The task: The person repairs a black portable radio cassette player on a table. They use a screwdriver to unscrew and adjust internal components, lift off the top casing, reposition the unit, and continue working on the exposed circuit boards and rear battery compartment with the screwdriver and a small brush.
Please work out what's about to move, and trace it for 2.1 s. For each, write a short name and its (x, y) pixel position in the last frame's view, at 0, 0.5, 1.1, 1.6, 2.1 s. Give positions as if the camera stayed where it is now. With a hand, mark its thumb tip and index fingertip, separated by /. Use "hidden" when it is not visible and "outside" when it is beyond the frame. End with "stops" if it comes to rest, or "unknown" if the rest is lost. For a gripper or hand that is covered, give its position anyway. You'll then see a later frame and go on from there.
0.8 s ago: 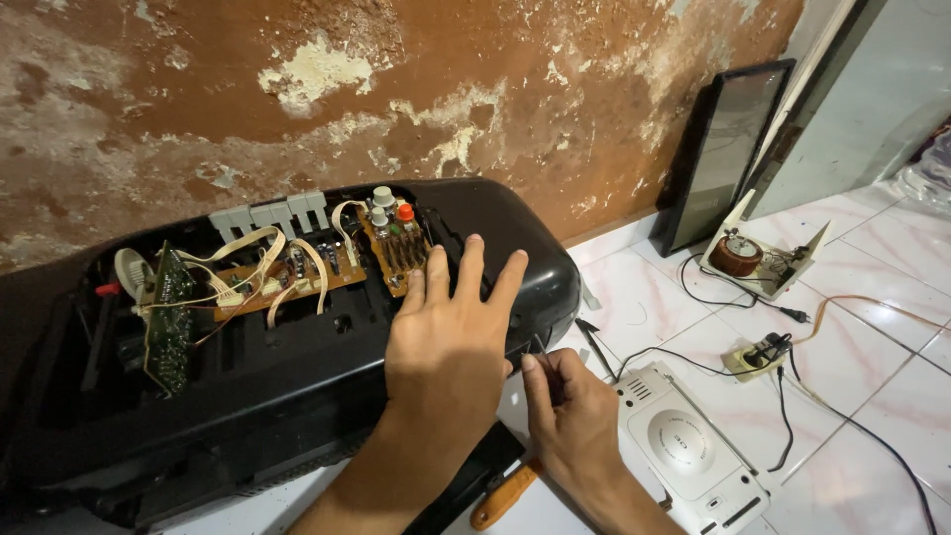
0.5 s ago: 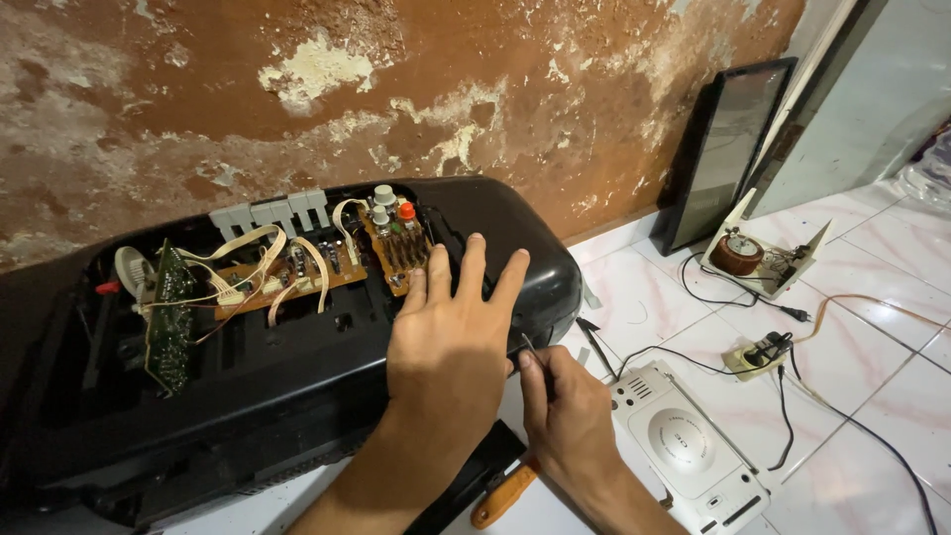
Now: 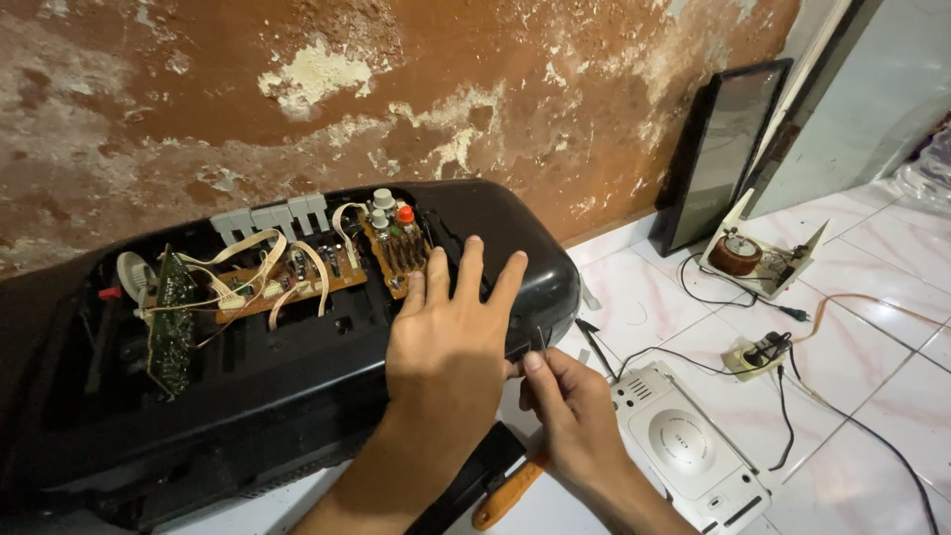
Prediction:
thin metal screwdriver: (541, 351) (581, 395) (588, 399) (581, 402) (582, 404)
left hand: (503, 365)/(512, 255) (486, 330)/(506, 257) (492, 315)/(507, 257) stops
right hand: (528, 360)/(505, 386) (603, 427)/(581, 404) (609, 442)/(617, 429) (604, 444)/(611, 437) (605, 440)/(609, 417)

